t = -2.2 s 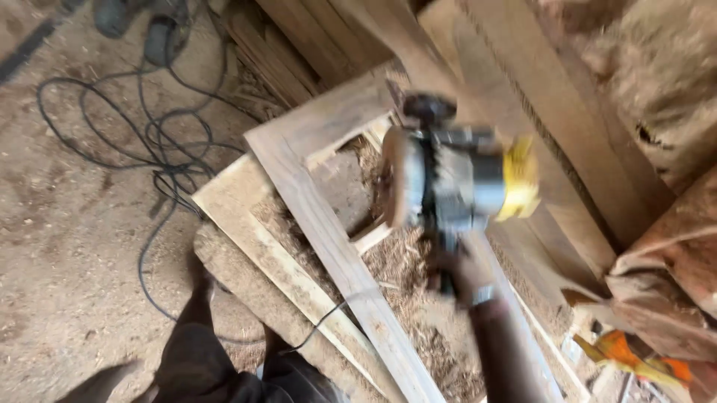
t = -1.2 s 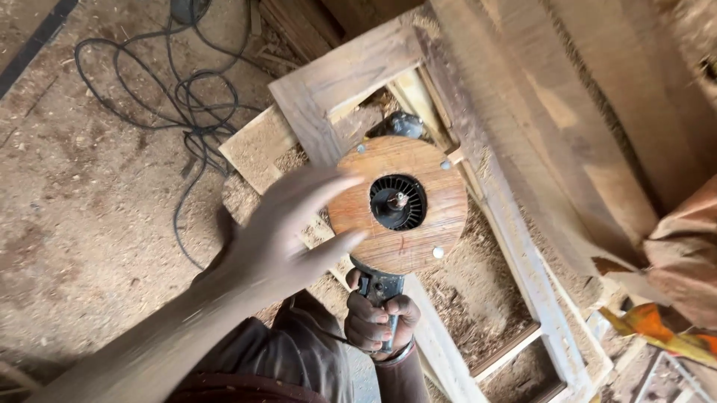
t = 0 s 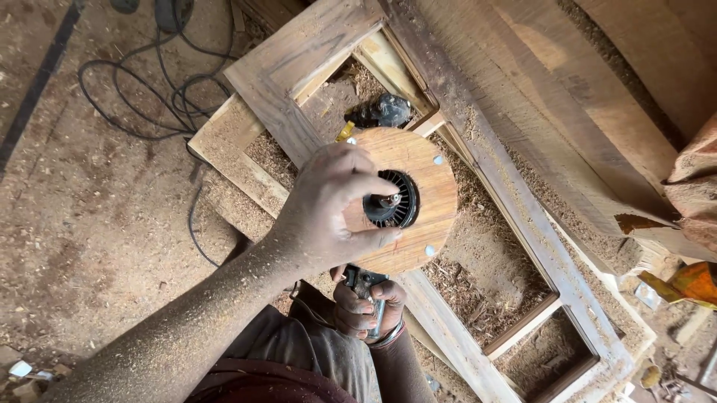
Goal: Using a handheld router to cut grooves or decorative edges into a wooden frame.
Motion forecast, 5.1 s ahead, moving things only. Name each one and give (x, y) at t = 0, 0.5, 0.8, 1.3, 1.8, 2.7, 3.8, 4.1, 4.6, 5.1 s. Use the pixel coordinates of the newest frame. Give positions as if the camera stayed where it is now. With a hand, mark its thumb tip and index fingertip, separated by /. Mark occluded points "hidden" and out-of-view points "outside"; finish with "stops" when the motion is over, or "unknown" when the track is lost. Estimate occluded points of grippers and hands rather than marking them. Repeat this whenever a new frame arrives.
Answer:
yellow and black handheld router: (387, 204) (371, 224) (364, 232) (297, 246) (208, 187) (215, 161) stops
dark wooden frame with three openings: (448, 224) (448, 224) (448, 224) (448, 224) (448, 224) (440, 222) (449, 181) (466, 226) (459, 369) outside
left hand: (398, 231)/(378, 196) (343, 190)/(333, 165) (402, 130)/(401, 115) (311, 148)/(303, 155) (180, 88)/(177, 92) (194, 59)/(191, 38) (195, 231)/(97, 129) (428, 291)/(456, 158) outside/(632, 360) outside
right hand: (381, 288)/(341, 277) (361, 297)/(341, 280) (345, 300)/(341, 287) (314, 314)/(314, 287) (248, 246)/(261, 227) (381, 278)/(418, 252) (552, 361)/(541, 309) outside outside outside

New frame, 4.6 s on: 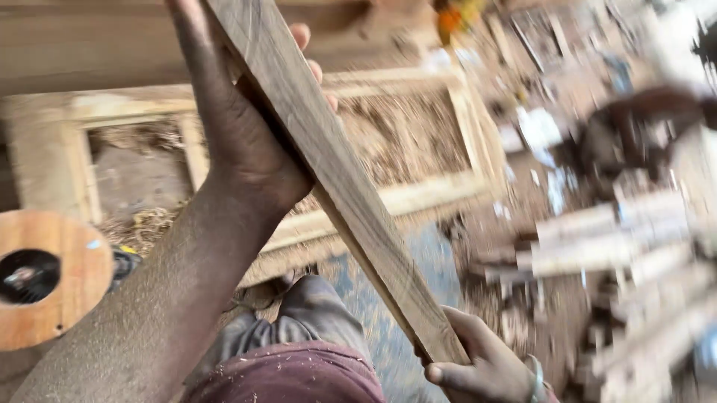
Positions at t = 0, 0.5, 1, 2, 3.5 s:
dark wooden frame with three openings: (330, 179) (420, 273) outside outside outside
left hand: (182, 42)/(273, 42) (461, 350)/(465, 362) outside outside outside
right hand: (434, 368)/(425, 318) outside/(404, 385) outside outside outside

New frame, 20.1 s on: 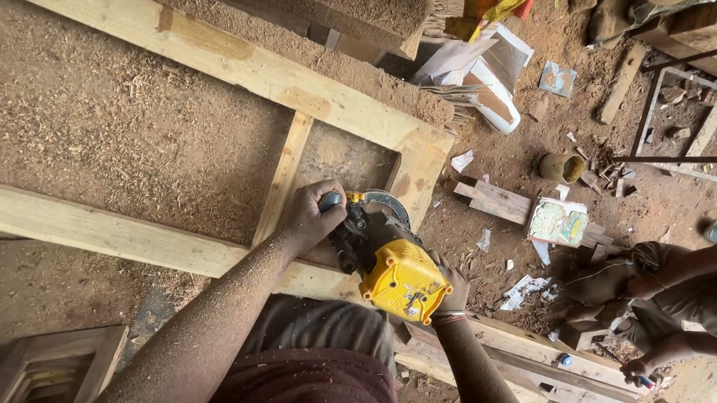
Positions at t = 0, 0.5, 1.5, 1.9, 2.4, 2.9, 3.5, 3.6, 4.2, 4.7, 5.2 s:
yellow and black handheld router: (387, 260) (368, 305) (368, 304) (362, 289) (368, 241) (371, 293) (309, 281) (296, 281) (272, 272) (250, 275) (264, 218)
left hand: (342, 209)/(339, 208) (325, 257)/(321, 257) (378, 240)/(365, 236) (383, 243)/(366, 245) (389, 174)/(376, 176) (420, 234)/(407, 238) (371, 232)/(352, 234) (356, 228)/(339, 230) (330, 216)/(313, 215) (283, 225)/(310, 212) (299, 162)/(330, 156)
right hand: (419, 267)/(429, 257) (399, 302)/(407, 291) (355, 328)/(376, 319) (361, 335)/(369, 334) (342, 342)/(351, 337) (314, 342)/(335, 340) (266, 321)/(286, 323) (251, 321)/(272, 322) (235, 313)/(247, 317) (226, 310)/(242, 314) (244, 259)/(271, 265)

